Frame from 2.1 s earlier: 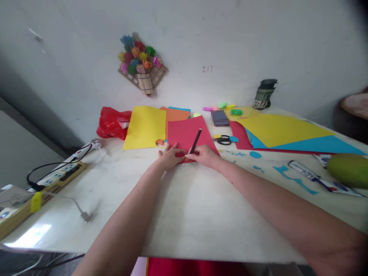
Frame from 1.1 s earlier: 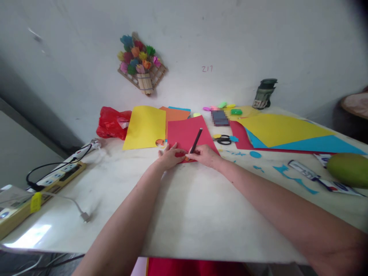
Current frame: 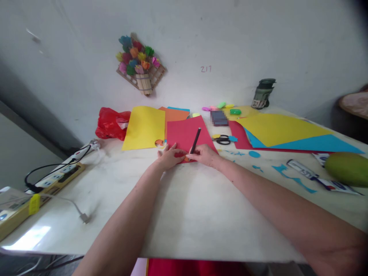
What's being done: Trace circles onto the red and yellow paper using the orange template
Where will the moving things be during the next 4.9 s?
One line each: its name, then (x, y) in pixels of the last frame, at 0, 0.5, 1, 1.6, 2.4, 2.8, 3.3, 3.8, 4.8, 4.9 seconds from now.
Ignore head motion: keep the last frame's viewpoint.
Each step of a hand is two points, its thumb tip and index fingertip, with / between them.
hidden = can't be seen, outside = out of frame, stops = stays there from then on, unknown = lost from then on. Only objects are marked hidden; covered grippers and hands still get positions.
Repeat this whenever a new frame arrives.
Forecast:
black pencil: (195, 141) (196, 140) (201, 135) (195, 141) stops
left hand: (186, 157)/(185, 153) (187, 157)/(186, 153) (186, 157)/(185, 153) (184, 162)/(184, 152) stops

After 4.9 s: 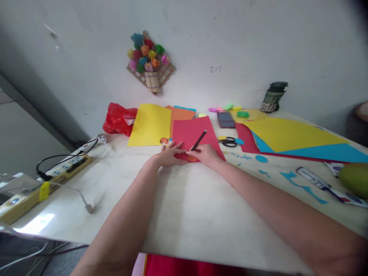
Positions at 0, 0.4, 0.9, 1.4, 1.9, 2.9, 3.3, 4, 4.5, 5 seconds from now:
right hand: (188, 153)/(190, 152) (188, 153)/(190, 153) (188, 153)/(191, 153) (189, 154)/(190, 153) (190, 155)/(191, 154) (190, 149)/(191, 150) (190, 151)/(191, 151) (190, 144)/(190, 146) (189, 148)/(190, 149) (187, 149)/(187, 148)

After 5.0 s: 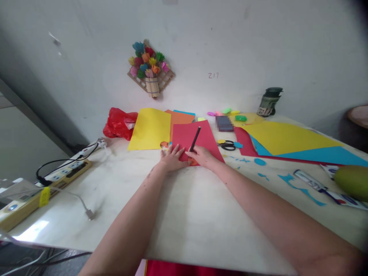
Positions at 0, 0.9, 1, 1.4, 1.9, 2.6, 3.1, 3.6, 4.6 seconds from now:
black pencil: (195, 140) (194, 140) (194, 139) (194, 139) (195, 139) (197, 139) (199, 139) (201, 138) (202, 138)
right hand: (187, 153)/(187, 151) (186, 154)/(186, 152) (187, 154)/(186, 152) (187, 154)/(187, 152) (187, 153)/(187, 152) (188, 152)/(188, 150) (190, 151)/(189, 150) (192, 151)/(192, 151) (194, 150)/(194, 151)

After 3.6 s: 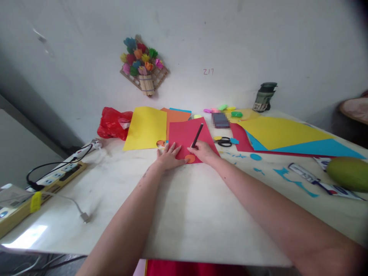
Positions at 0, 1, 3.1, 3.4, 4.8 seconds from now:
black pencil: (197, 136) (198, 136) (200, 152) stops

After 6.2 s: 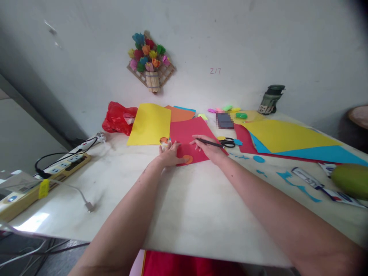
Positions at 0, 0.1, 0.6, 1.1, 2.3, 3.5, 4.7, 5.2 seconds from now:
black pencil: (208, 143) (209, 140) (202, 141) (198, 137) stops
right hand: (198, 141)/(193, 137) (195, 140)/(191, 140) (189, 148)/(189, 149) stops

